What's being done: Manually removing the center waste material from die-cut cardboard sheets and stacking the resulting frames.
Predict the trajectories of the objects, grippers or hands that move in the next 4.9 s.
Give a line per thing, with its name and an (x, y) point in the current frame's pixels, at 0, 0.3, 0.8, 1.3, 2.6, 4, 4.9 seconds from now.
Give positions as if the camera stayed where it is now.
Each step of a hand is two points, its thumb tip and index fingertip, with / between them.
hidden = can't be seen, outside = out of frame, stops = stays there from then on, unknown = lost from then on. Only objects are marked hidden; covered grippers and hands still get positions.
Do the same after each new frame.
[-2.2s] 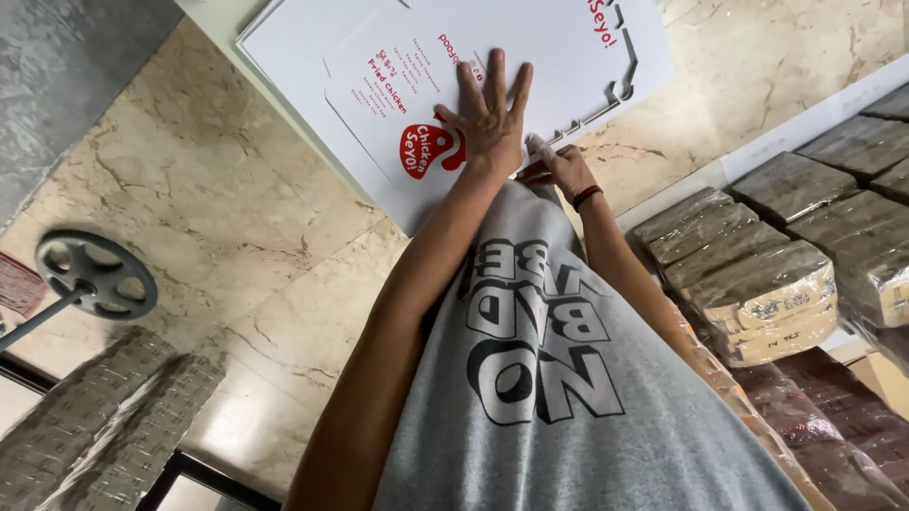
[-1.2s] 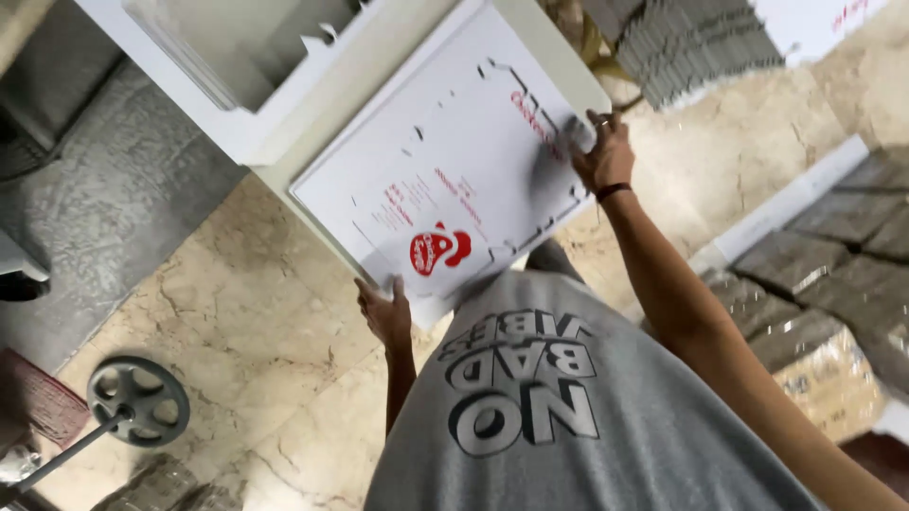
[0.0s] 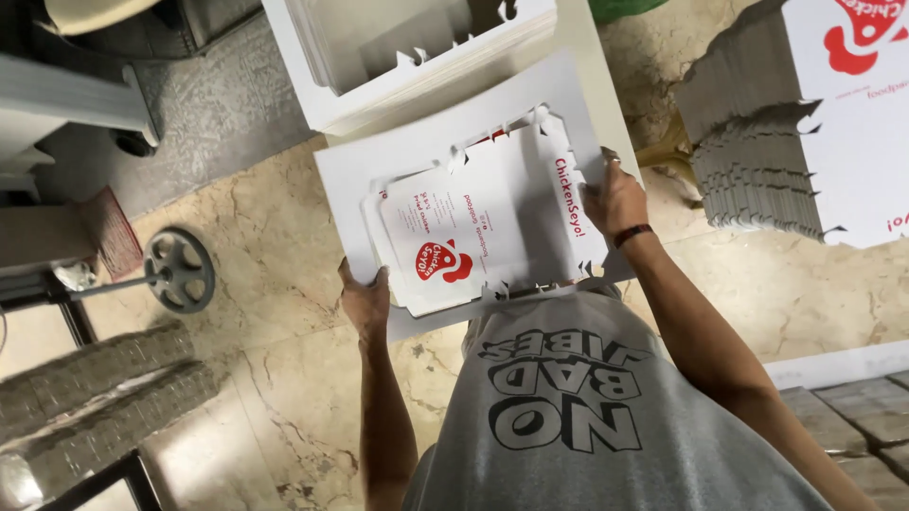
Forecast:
white cardboard frame: (472, 199) (462, 192) (432, 181) outside (407, 21) stops
printed die-cut box blank: (486, 220) (486, 220) (486, 220) (486, 220) (483, 219) outside (892, 95)
left hand: (383, 269)/(348, 260) (378, 280)/(344, 274) (352, 267)/(310, 265) (298, 45)/(252, 34) (389, 210)/(344, 192) outside (650, 99)/(638, 66)
right hand: (582, 192)/(606, 169) (587, 185)/(616, 146) (554, 148)/(580, 99) outside (562, 188)/(584, 156) outside outside

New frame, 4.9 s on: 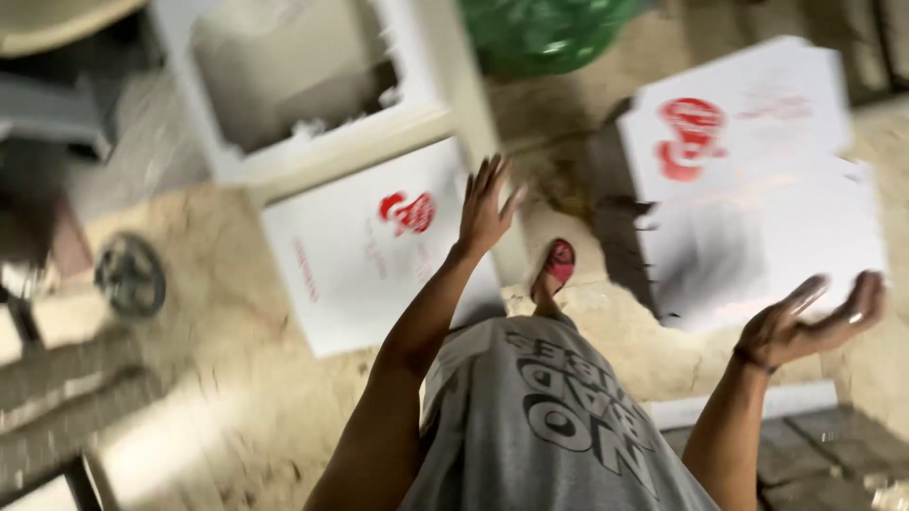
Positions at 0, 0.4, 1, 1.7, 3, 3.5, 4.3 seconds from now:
printed rectangular cardboard sheet: (381, 244) (381, 244) (379, 252) (365, 247) (347, 255) (353, 276) (378, 285)
left hand: (519, 194)/(508, 164) (324, 249)/(286, 233) (309, 218)/(296, 202) (304, 219)/(283, 205) (384, 184)/(376, 159) (295, 284)/(277, 280) (421, 299)/(390, 264)
right hand: (824, 284)/(869, 284) (507, 310)/(515, 290) (509, 306)/(523, 302) (490, 305)/(505, 305) (474, 313)/(487, 310) (451, 338)/(468, 342) (489, 317)/(504, 321)

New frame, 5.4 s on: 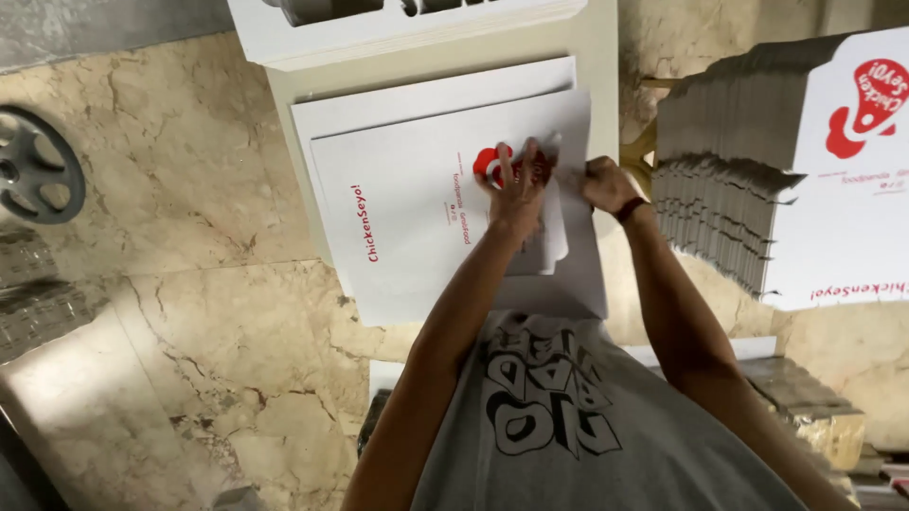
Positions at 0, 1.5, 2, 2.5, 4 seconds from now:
printed rectangular cardboard sheet: (454, 216) (458, 212) (463, 217) (460, 219) (470, 235)
left hand: (533, 231)/(547, 180) (481, 270)/(518, 252) (453, 283)/(500, 267) (477, 275)/(515, 265) (461, 266)/(507, 266)
right hand: (572, 185)/(586, 200) (583, 361)/(579, 362) (538, 302)/(534, 290) (474, 327)/(490, 342) (526, 307)/(526, 303)

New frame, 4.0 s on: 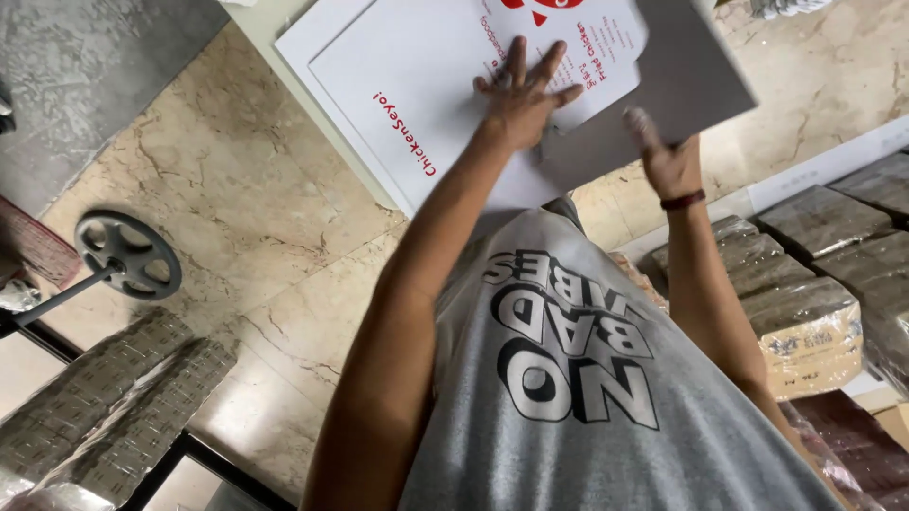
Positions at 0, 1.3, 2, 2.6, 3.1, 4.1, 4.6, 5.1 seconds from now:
printed rectangular cardboard sheet: (518, 71) (506, 61) (514, 90) (521, 100) (510, 96) (554, 100) (451, 3) (499, 120)
left hand: (523, 120)/(580, 92) (499, 128)/(564, 99) (452, 166)/(509, 152) (440, 167)/(499, 150) (456, 181)/(470, 96) (490, 49)/(476, 37) (384, 151)/(370, 136) (488, 214)/(486, 204)
right hand: (627, 120)/(624, 118) (548, 164)/(543, 168) (534, 177)/(525, 176) (513, 188)/(518, 173) (481, 216)/(476, 208) (526, 216)/(541, 215) (698, 126)/(724, 77) (621, 121)/(628, 113)

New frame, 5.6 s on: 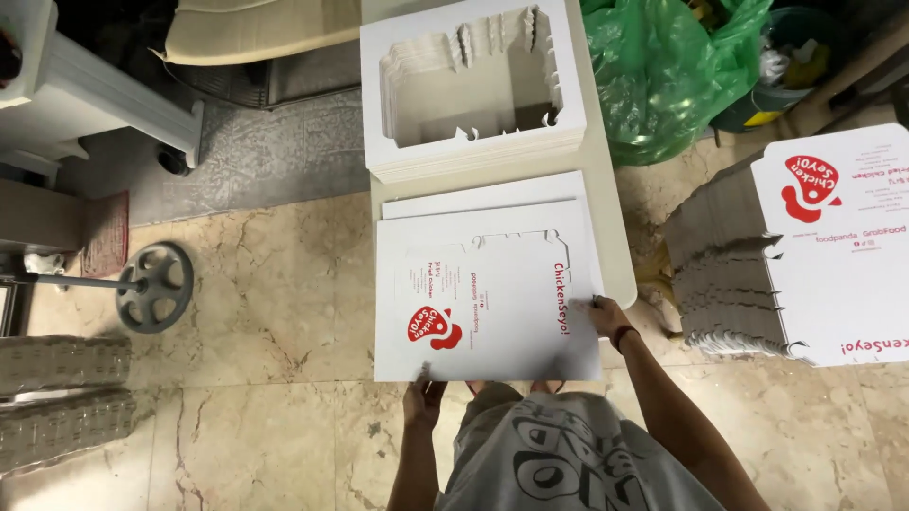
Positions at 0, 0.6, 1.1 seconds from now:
left hand: (426, 368)/(425, 359) (367, 365)/(365, 355) (402, 296)/(399, 309)
right hand: (572, 301)/(577, 308) (578, 297)/(590, 302) (583, 291)/(592, 291)

